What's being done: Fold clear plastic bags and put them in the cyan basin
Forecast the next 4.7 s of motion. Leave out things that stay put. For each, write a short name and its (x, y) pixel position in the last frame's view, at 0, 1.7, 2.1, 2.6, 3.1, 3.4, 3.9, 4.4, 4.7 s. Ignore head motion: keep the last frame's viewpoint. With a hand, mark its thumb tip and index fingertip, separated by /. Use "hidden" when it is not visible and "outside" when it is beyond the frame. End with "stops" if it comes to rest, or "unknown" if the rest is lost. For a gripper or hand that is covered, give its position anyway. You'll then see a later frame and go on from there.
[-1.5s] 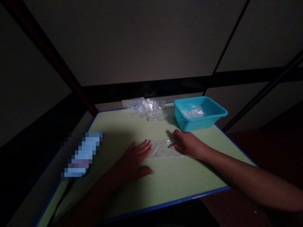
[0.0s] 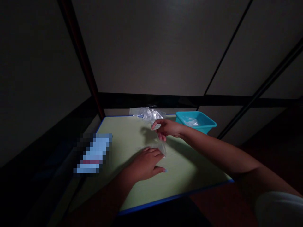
clear plastic bag: (160, 144) (150, 153) stops
left hand: (165, 172)/(167, 158) (143, 142)/(141, 149) (142, 144)/(140, 151) (144, 147)/(141, 151) unknown
right hand: (156, 134)/(153, 129) (157, 147)/(154, 146) (156, 148)/(158, 149) (156, 147)/(162, 149) (157, 146)/(162, 148) (157, 147)/(155, 145) (157, 147)/(155, 141) (157, 144)/(155, 141) (156, 145)/(154, 143)

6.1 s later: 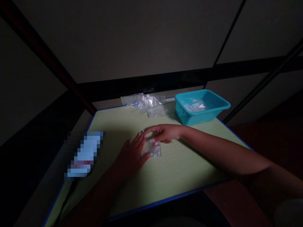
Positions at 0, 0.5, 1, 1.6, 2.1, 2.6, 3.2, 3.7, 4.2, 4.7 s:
left hand: (148, 153)/(147, 138) (148, 154)/(147, 140) (150, 154)/(147, 138) (149, 154)/(145, 136) (138, 149)/(135, 134) (144, 154)/(143, 137) (142, 150)/(141, 132) (143, 153)/(143, 138) (146, 156)/(143, 137) (151, 160)/(146, 136)
right hand: (151, 143)/(142, 136) (150, 142)/(141, 137) (157, 143)/(149, 130) (167, 181)/(158, 155) (168, 186)/(154, 156) (165, 173)/(152, 150) (166, 168)/(152, 146) (169, 159)/(168, 159) (169, 162)/(162, 161) (168, 161)/(159, 159)

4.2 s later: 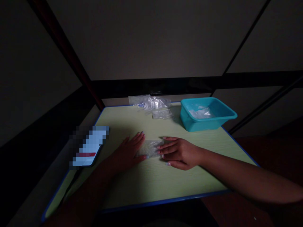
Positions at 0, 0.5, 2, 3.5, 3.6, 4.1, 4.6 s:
clear plastic bag: (152, 149) (153, 148) (157, 143) (160, 143) (160, 145) (157, 146) (159, 148)
left hand: (147, 156)/(146, 137) (151, 160)/(149, 136) (159, 163)/(158, 142) (151, 153)/(155, 140) (151, 153)/(155, 140) (143, 146)/(150, 136) (154, 157)/(156, 140)
right hand: (168, 164)/(162, 162) (168, 163)/(159, 160) (164, 145)/(162, 142) (171, 143)/(160, 135) (171, 143)/(159, 138) (175, 156)/(157, 153) (174, 159)/(158, 153)

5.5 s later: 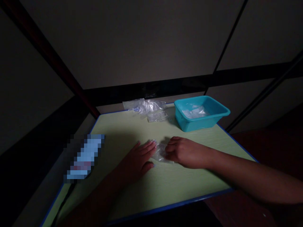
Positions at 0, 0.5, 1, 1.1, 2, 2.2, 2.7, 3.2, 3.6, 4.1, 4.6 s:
clear plastic bag: (161, 153) (162, 154) (162, 153) (162, 153) (157, 153) (158, 155) (158, 152) (158, 150) stops
left hand: (154, 164)/(158, 148) (159, 177)/(162, 153) (156, 166)/(157, 147) (155, 166)/(157, 147) (155, 160)/(155, 164) (155, 160)/(156, 163) (153, 160)/(153, 163) (151, 156)/(148, 138) (150, 155)/(144, 135) (151, 153)/(142, 132) (156, 158)/(157, 142)
right hand: (169, 159)/(168, 160) (170, 153)/(161, 152) (174, 156)/(165, 158) (173, 157)/(165, 159) (168, 172)/(160, 162) (167, 166)/(160, 160) (163, 156)/(158, 156) (161, 154)/(155, 139) (165, 148)/(156, 137) (164, 147)/(157, 141) (163, 147)/(157, 141)

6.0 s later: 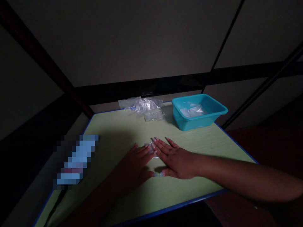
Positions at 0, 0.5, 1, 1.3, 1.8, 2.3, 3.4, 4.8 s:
left hand: (154, 174)/(156, 155) (144, 168)/(148, 150) (151, 175)/(156, 153) (151, 172)/(156, 155) (149, 169)/(154, 155) (150, 168)/(157, 150) (132, 152)/(136, 131) (129, 140)/(132, 128)
right hand: (159, 176)/(151, 148) (160, 178)/(148, 156) (160, 180)/(147, 160) (162, 172)/(148, 156) (161, 178)/(149, 150) (160, 177)/(146, 156) (138, 162)/(129, 144) (134, 156)/(127, 147)

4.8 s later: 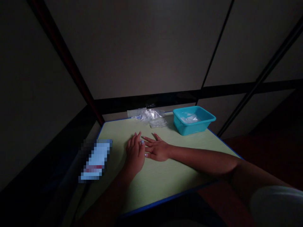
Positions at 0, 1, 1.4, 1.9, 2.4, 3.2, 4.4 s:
clear plastic bag: hidden (161, 152) (160, 152) (160, 151) (159, 143) (151, 141) (151, 144)
left hand: (142, 142)/(142, 133) (140, 143)/(142, 135) (139, 142)/(142, 137) (142, 143)/(144, 139) (138, 135)/(143, 147) (148, 143)/(152, 144) (149, 143)/(151, 142)
right hand: (144, 157)/(137, 150) (154, 144)/(152, 137) (158, 153)/(158, 147) (160, 151)/(159, 149) (158, 143)/(161, 140) (148, 140)/(153, 138) (149, 139)/(146, 139)

